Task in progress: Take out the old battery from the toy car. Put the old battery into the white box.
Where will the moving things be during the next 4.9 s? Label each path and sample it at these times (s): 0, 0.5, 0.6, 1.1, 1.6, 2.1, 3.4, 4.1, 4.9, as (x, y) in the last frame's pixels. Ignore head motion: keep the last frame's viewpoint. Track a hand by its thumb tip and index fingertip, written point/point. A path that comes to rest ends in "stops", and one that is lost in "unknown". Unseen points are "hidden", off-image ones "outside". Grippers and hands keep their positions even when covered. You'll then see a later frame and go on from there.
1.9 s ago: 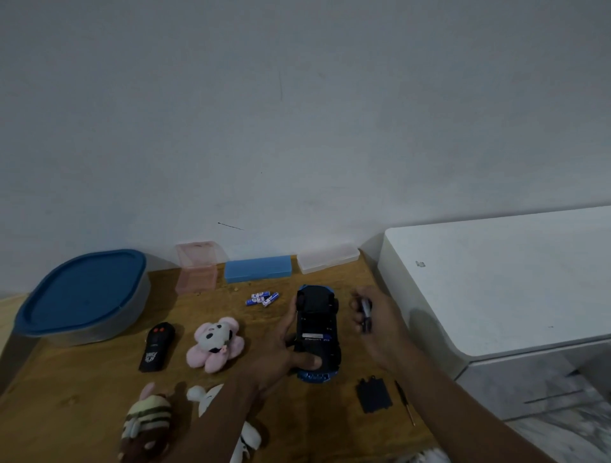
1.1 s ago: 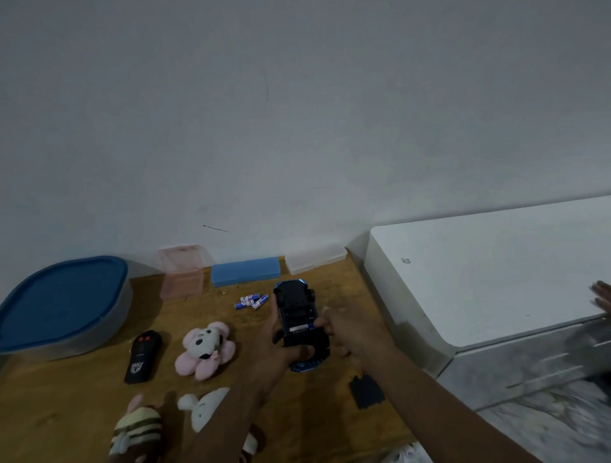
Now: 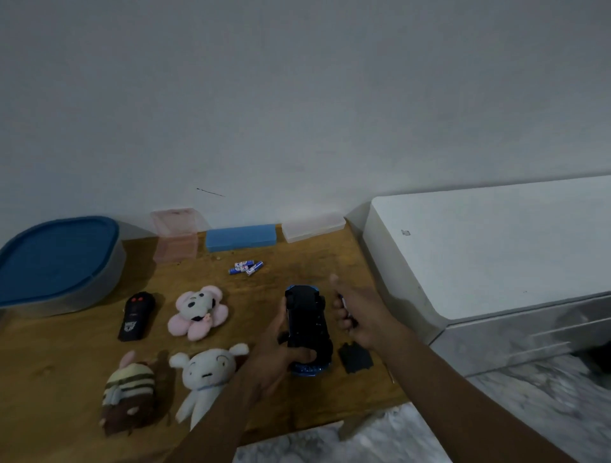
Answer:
blue and black toy car: (307, 329) (323, 356) (322, 357) (317, 357) (316, 348) hidden hidden hidden hidden
bunch of old dark blue batteries: (347, 312) (379, 342) (383, 343) (389, 330) (367, 262) (353, 220) (351, 227) (348, 201) (321, 220)
left hand: (315, 364)/(293, 297) (336, 381)/(318, 334) (340, 383)/(316, 337) (326, 388)/(306, 342) (305, 251)/(294, 240) (306, 238)/(291, 213) (313, 222)/(311, 220) (312, 204)/(314, 205) (310, 206)/(312, 205)
right hand: (331, 277)/(336, 297) (353, 308)/(361, 325) (357, 311)/(362, 327) (362, 303)/(359, 315) (359, 246)/(358, 253) (346, 221)/(347, 222) (341, 229)/(343, 228) (342, 208)/(340, 204) (328, 231)/(323, 217)

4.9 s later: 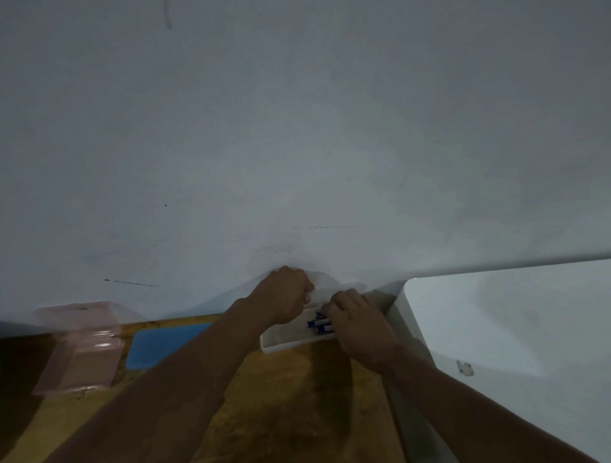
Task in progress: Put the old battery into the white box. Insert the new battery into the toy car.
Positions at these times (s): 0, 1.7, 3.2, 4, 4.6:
left hand: (305, 293)/(310, 286) (268, 338)/(271, 331) outside outside outside/(31, 418)
right hand: (333, 334)/(326, 311) (355, 336)/(354, 322) outside outside (168, 430)/(188, 393)

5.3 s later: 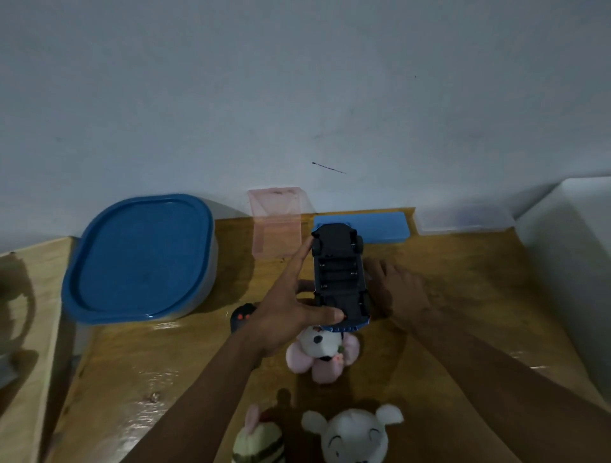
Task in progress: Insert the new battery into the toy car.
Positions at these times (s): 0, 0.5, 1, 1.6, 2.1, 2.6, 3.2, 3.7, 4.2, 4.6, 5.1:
blue and black toy car: (340, 277) (385, 295) (409, 305) (404, 332) (445, 339) (460, 354) (450, 337) (441, 326) (433, 319) (425, 317) (425, 309)
new blue and white battery: hidden (437, 280) (466, 290) (416, 313) (420, 298) (427, 308) (438, 308) (419, 295) (420, 293) (413, 289) (416, 281)
new blue and white battery: hidden (457, 295) (506, 310) (466, 317) (459, 299) (473, 299) (520, 318) (456, 318) (439, 303) (423, 307) (424, 299)
new blue and white battery: hidden (458, 312) (521, 328) hidden hidden hidden hidden hidden hidden hidden (485, 286)
left hand: (341, 318)/(317, 237) (393, 337)/(353, 250) (417, 350)/(386, 263) (406, 382)/(376, 279) (453, 390)/(415, 279) (465, 407)/(445, 298) (448, 382)/(431, 285) (442, 378)/(408, 271) (437, 368)/(394, 265) (439, 363)/(385, 264) (442, 359)/(383, 261)
right hand: (365, 276)/(366, 263) (440, 278)/(432, 278) (485, 295)/(473, 289) (443, 310)/(443, 319) (438, 301)/(438, 294) (443, 302)/(450, 309) (511, 313)/(516, 290) (441, 315)/(444, 317) (435, 354)/(414, 325) (462, 312)/(445, 303) (485, 281)/(490, 263)

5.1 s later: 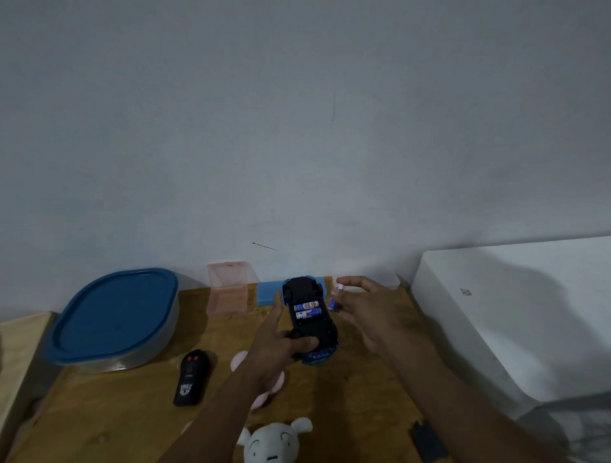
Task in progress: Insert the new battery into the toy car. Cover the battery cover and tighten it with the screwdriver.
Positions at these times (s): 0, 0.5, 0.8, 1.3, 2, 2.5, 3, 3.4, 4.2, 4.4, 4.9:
blue and black toy car: (309, 320) (306, 318) (306, 321) (312, 328) (358, 379) (391, 415) (389, 429) (397, 435) (400, 406) (395, 404) (393, 406)
new blue and white battery: (306, 305) (304, 306) (305, 310) (311, 316) (356, 367) (387, 402) (385, 416) (393, 421) hidden hidden hidden
new blue and white battery: (308, 313) (306, 314) (306, 317) (312, 324) (358, 376) (389, 412) (389, 427) (396, 432) hidden hidden hidden
new blue and white battery: (335, 297) (311, 319) (306, 325) (311, 333) (358, 386) (392, 422) (392, 438) (398, 444) hidden hidden hidden
black battery cover: (428, 442) (428, 442) (428, 442) (428, 442) (428, 442) (442, 442) (441, 438) (458, 427) (420, 408) (413, 408) (407, 410)
left hand: (318, 349)/(285, 294) (314, 348)/(289, 291) (310, 353)/(290, 290) (311, 360)/(306, 299) (365, 412)/(361, 346) (404, 454)/(369, 377) outside/(361, 389) outside/(370, 392) (407, 444)/(387, 362) (401, 444)/(380, 360) (397, 449)/(374, 362)
right hand: (332, 292)/(335, 283) (316, 309)/(322, 311) (314, 320)/(320, 322) (316, 333)/(332, 324) (385, 373)/(382, 375) (446, 449)/(439, 425) (439, 449)/(432, 418) (459, 417)/(458, 416) (417, 387)/(418, 386) (410, 386)/(411, 384) (409, 392)/(408, 388)

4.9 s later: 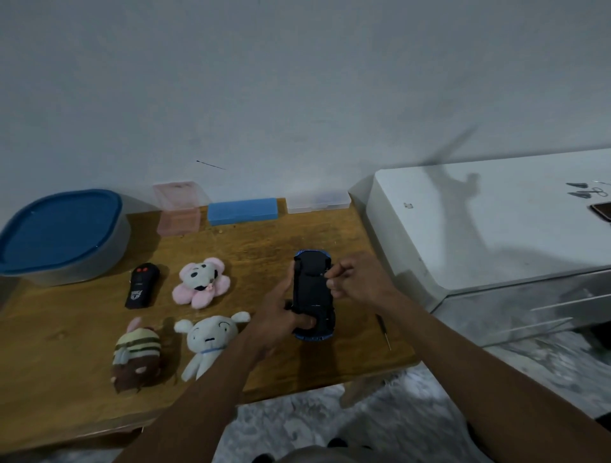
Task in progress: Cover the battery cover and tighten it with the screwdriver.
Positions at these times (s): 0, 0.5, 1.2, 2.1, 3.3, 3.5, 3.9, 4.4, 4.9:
blue and black toy car: (313, 295) (317, 293) (319, 293) (342, 309) (332, 275) (327, 269) (319, 264) stops
black battery cover: (313, 290) (317, 290) (319, 290) (344, 307) (335, 273) (329, 266) (319, 260) stops
small black screwdriver: (385, 331) (385, 331) (385, 331) (387, 330) (363, 221) (353, 215) (338, 219) stops
left hand: (312, 325)/(301, 261) (317, 321)/(301, 258) (318, 301)/(302, 256) (341, 312)/(324, 277) (328, 281)/(312, 244) (323, 274)/(307, 235) (315, 270)/(298, 230) stops
right hand: (330, 284)/(328, 280) (332, 281)/(330, 278) (327, 281)/(328, 278) (368, 295)/(371, 290) (357, 231)/(360, 207) (349, 225)/(353, 200) (338, 220)/(344, 207) (337, 220)/(344, 208) (338, 223)/(344, 214)

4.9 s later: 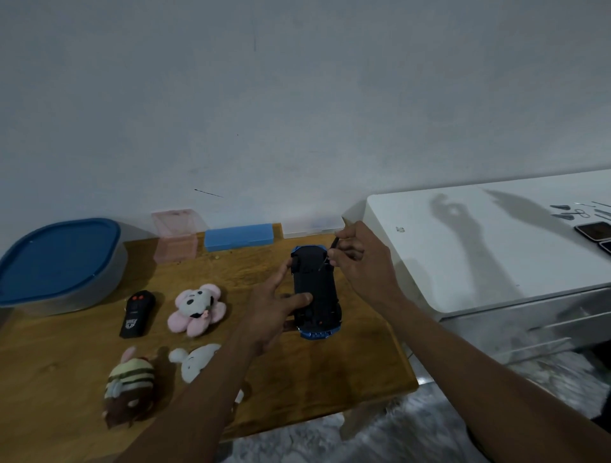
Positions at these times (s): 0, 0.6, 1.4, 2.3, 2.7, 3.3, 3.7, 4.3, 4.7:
blue and black toy car: (316, 291) (319, 302) (319, 302) (321, 300) (319, 298) (320, 298) (322, 301) (328, 318) (338, 322)
black battery cover: (316, 288) (319, 299) (319, 299) (321, 297) (319, 295) (320, 295) (322, 298) (328, 315) (338, 319)
small black screwdriver: (332, 248) (336, 258) (339, 259) (328, 257) (332, 252) (338, 248) (339, 249) (354, 260) (388, 268)
left hand: (311, 299)/(297, 258) (314, 309)/(302, 265) (314, 309)/(302, 265) (316, 305)/(302, 264) (315, 302)/(301, 261) (315, 303)/(302, 262) (317, 305)/(303, 264) (325, 326)/(311, 285) (336, 328)/(322, 294)
right hand: (331, 250)/(337, 240) (327, 251)/(333, 253) (327, 249)/(323, 236) (320, 256)/(317, 239) (329, 253)/(324, 234) (327, 248)/(334, 247) (324, 249)/(338, 249) (344, 250)/(349, 247) (370, 259)/(370, 266)

